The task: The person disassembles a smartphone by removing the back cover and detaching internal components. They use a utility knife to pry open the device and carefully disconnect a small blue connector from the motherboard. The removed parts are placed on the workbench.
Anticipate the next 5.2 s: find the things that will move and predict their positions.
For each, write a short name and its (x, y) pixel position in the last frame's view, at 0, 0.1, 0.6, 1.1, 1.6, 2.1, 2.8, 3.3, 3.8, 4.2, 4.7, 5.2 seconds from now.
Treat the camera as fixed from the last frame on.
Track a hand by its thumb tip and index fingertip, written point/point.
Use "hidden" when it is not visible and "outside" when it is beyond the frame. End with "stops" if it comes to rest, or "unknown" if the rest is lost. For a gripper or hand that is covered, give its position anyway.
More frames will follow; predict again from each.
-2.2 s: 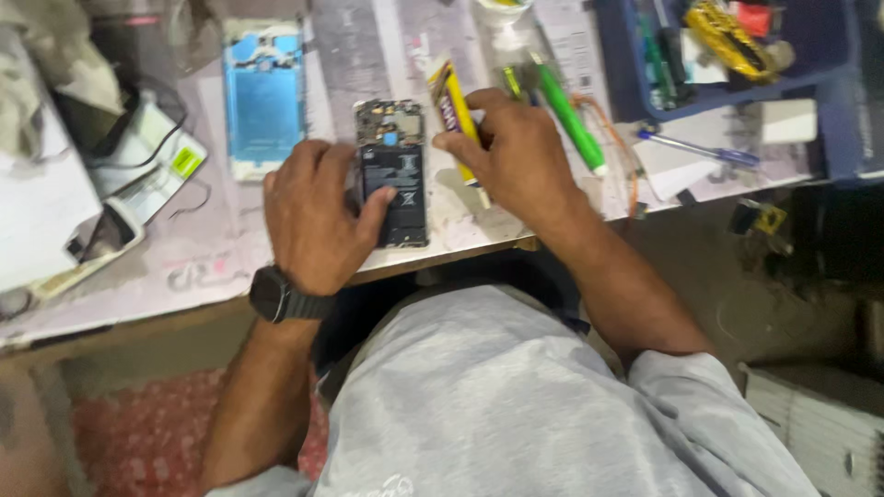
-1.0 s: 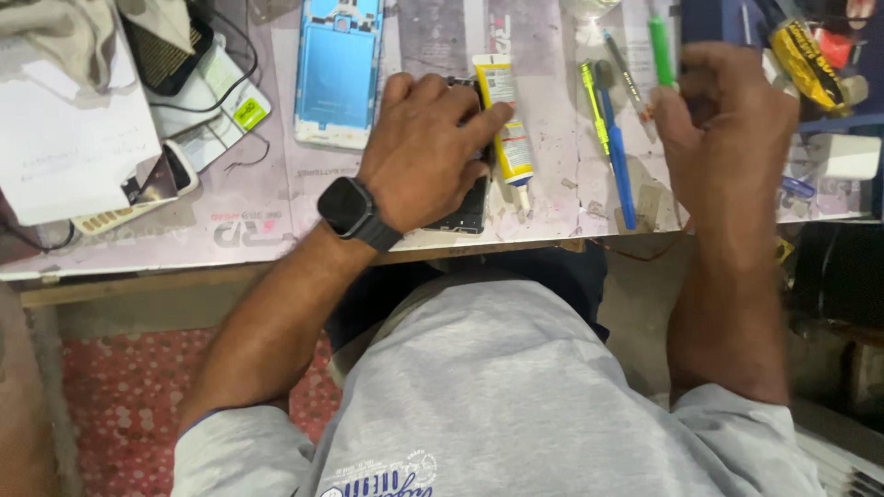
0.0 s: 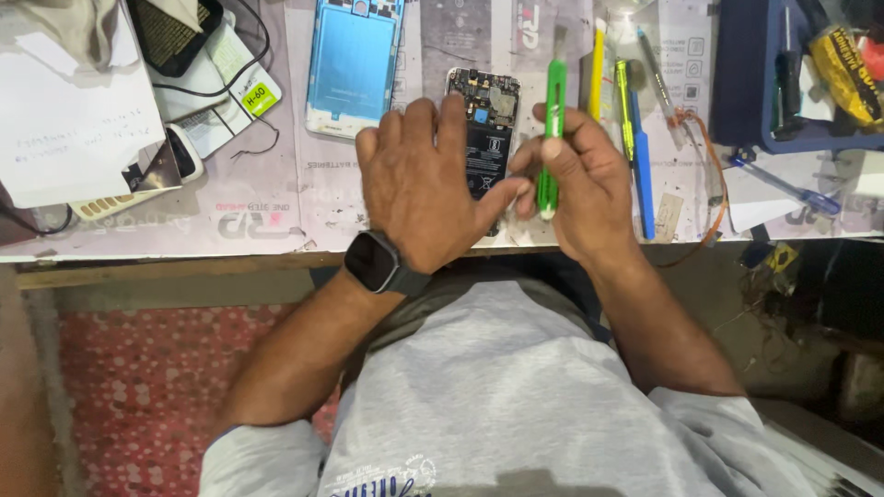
opened smartphone with black battery: (477, 152) (477, 152) (477, 154) (449, 167) (449, 173) (449, 176) (448, 175) (450, 175) (451, 176) (451, 176) (451, 172) (444, 187)
green utility knife: (552, 133) (556, 129) (596, 131) (598, 185) (570, 214) (563, 206) (562, 203) (570, 183) (572, 182) (577, 181) (551, 160) (542, 40)
small blue connector module: (481, 116) (481, 116) (499, 137) (482, 168) (482, 168) (482, 168) (482, 168) (482, 168) (482, 168) (482, 168) (479, 170) (470, 176)
left hand: (526, 190)/(456, 103) (524, 179)/(452, 86) (475, 200)/(490, 103) (452, 213)/(470, 137) (454, 222)/(464, 142) (454, 221)/(465, 142) (456, 222)/(465, 143) (455, 222)/(464, 143) (454, 221)/(464, 142) (455, 220)/(464, 143) (467, 177)/(478, 148) (461, 189)/(462, 159)
right hand: (554, 141)/(537, 112) (561, 137)/(540, 113) (592, 138)/(584, 102) (589, 193)/(576, 163) (553, 215)/(566, 197) (543, 208)/(555, 187) (542, 206)/(554, 185) (554, 187)/(559, 170) (558, 183)/(560, 171) (563, 183)/(565, 170) (545, 165)/(536, 147) unknown

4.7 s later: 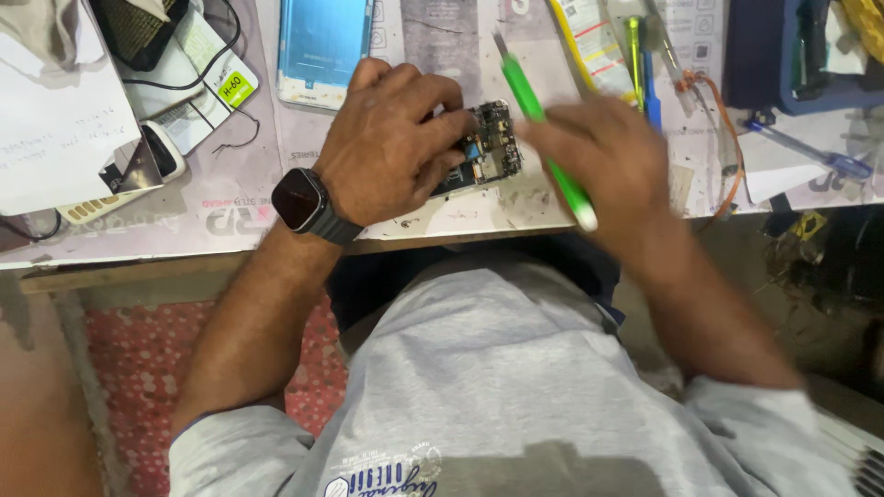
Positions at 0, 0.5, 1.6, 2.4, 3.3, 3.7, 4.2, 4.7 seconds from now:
opened smartphone with black battery: (442, 155) (435, 171) (434, 149) (427, 150) (425, 150) (421, 149) (427, 147) (430, 146)
green utility knife: (546, 135) (532, 2) stops
small blue connector module: (471, 150) (462, 158) (451, 118) (451, 119) (476, 115) (462, 120) stops
blue and white phone back cover: (325, 33) (325, 33) (325, 33) (325, 33) (301, 28) (301, 37) stops
left hand: (458, 159)/(468, 128) (453, 172)/(452, 139) (436, 109)/(430, 102) (438, 106)/(427, 100) (411, 130)/(397, 93) (441, 210)/(419, 134) (458, 208)/(433, 131) (461, 207)/(451, 126)

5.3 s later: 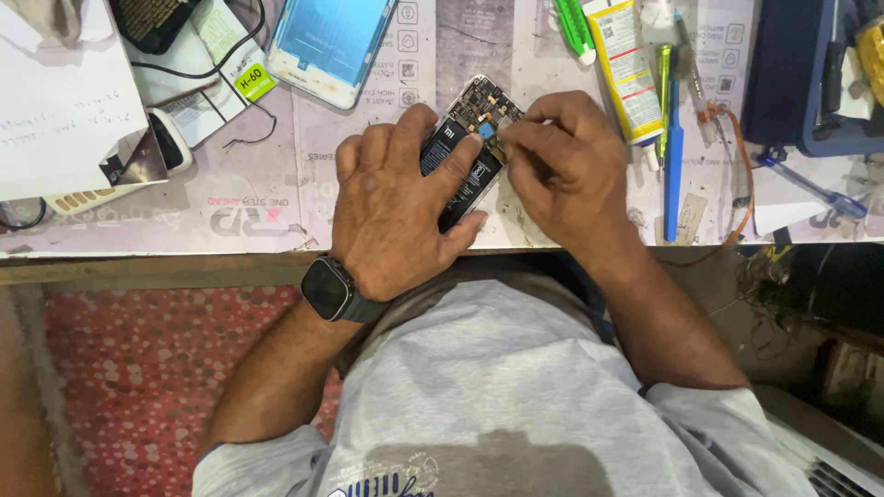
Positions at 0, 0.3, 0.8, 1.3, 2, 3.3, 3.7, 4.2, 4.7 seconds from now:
small blue connector module: (486, 130) (484, 130) (481, 130) (484, 131) (482, 132) (482, 131) (482, 131) (482, 113) (483, 105)
left hand: (479, 221)/(474, 139) (477, 221)/(455, 130) (477, 223)/(453, 134) (476, 222)/(454, 134) (475, 221)/(453, 134) stops
right hand: (512, 145)/(508, 128) (489, 142)/(497, 120) (489, 141)/(494, 117) (534, 104)/(536, 94) (491, 136)/(495, 115) (490, 127)/(494, 95) (487, 139)/(482, 105) (487, 118)/(487, 76) (486, 112)/(488, 83)

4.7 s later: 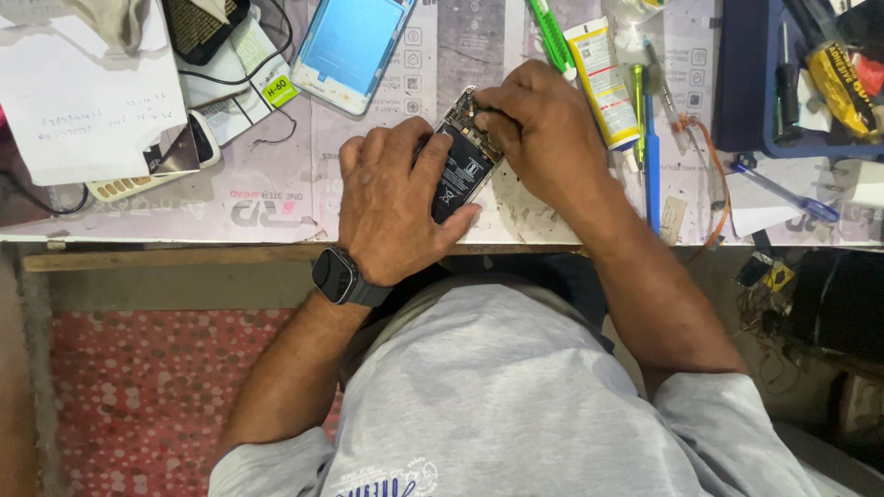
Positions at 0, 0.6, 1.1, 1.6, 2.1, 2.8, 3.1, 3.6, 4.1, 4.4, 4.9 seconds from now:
opened smartphone with black battery: (450, 162) (458, 158) (460, 158) (462, 160) (460, 150) (488, 161) (500, 202) (508, 218) (504, 218) (499, 223) (497, 228)
small blue connector module: (478, 113) (509, 107) (521, 138) (524, 138) (528, 123) hidden hidden hidden hidden (539, 139) (539, 139)
left hand: (471, 214)/(445, 137) (471, 215)/(445, 136) (472, 217)/(469, 132) (473, 215)/(461, 131) (466, 201)/(429, 99) (477, 204)/(435, 110) (477, 222)/(488, 175) (476, 228)/(491, 179) (472, 230)/(485, 173) (471, 212)/(477, 148) (485, 208)/(464, 129)
right hand: (481, 120)/(482, 94) (514, 116)/(524, 112) (529, 144)/(538, 133) (530, 145)/(542, 137) (536, 132)/(544, 120) (501, 162)/(488, 142) (528, 203)/(507, 170) (526, 222)/(515, 180) (525, 221)/(512, 179) (518, 227)/(507, 185) (511, 232)/(504, 196)

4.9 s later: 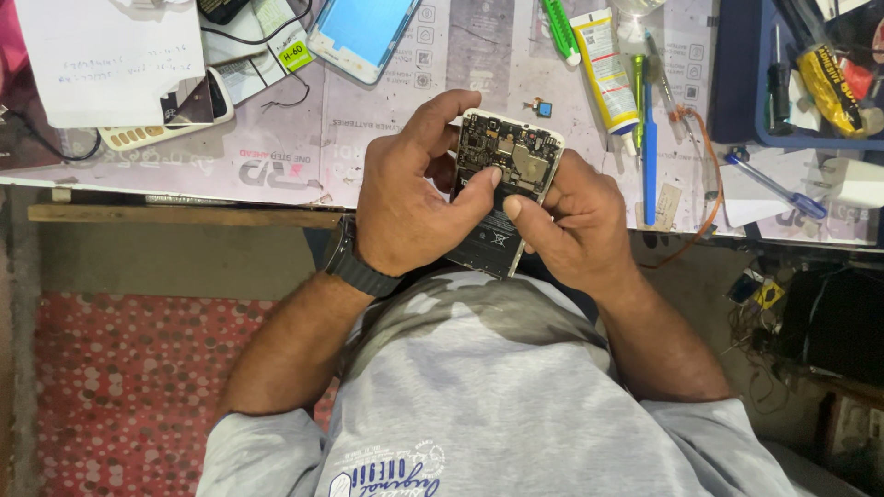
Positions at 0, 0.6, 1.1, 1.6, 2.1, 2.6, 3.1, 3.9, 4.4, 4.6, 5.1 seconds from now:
opened smartphone with black battery: (500, 193) (496, 189) (494, 185) (494, 191) (490, 193) (496, 181) (469, 171) (466, 174) stops
left hand: (489, 173)/(474, 92) (487, 168)/(480, 91) (491, 168)/(476, 96) (490, 177)/(476, 108) (483, 172)/(465, 121) (485, 179)/(491, 100) (470, 158)/(486, 94) stops
right hand: (512, 200)/(507, 164) (510, 195)/(507, 159) (503, 196)/(519, 173) (503, 198)/(511, 168) (502, 197)/(503, 164) (516, 180)/(517, 142) (499, 147)/(503, 114) (492, 152)/(502, 120) stops

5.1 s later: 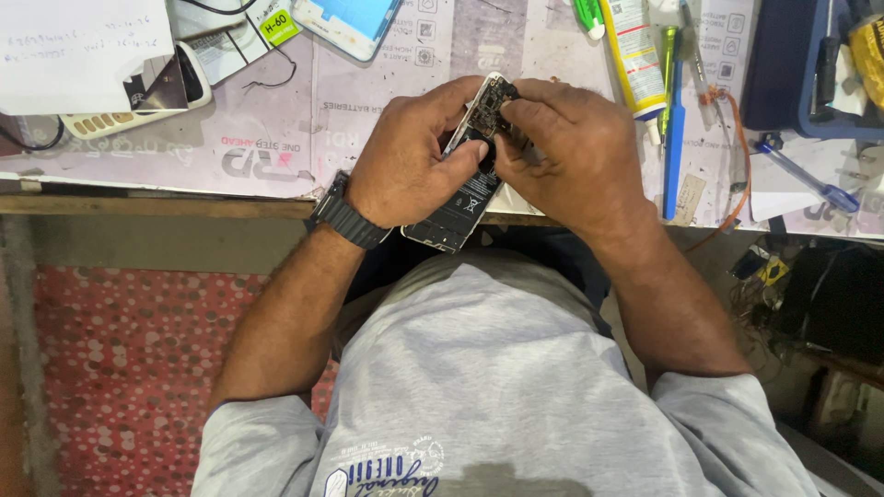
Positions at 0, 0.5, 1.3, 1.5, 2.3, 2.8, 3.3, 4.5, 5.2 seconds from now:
left hand: (479, 147)/(498, 79) (479, 146)/(497, 78) (485, 152)/(500, 89) stops
right hand: (499, 140)/(511, 106) (500, 139)/(508, 106) (520, 146)/(539, 111) (513, 141)/(532, 110) (508, 142)/(525, 112) (510, 146)/(527, 111) (506, 150)/(525, 114) (507, 143)/(523, 110) (508, 140)/(530, 82)

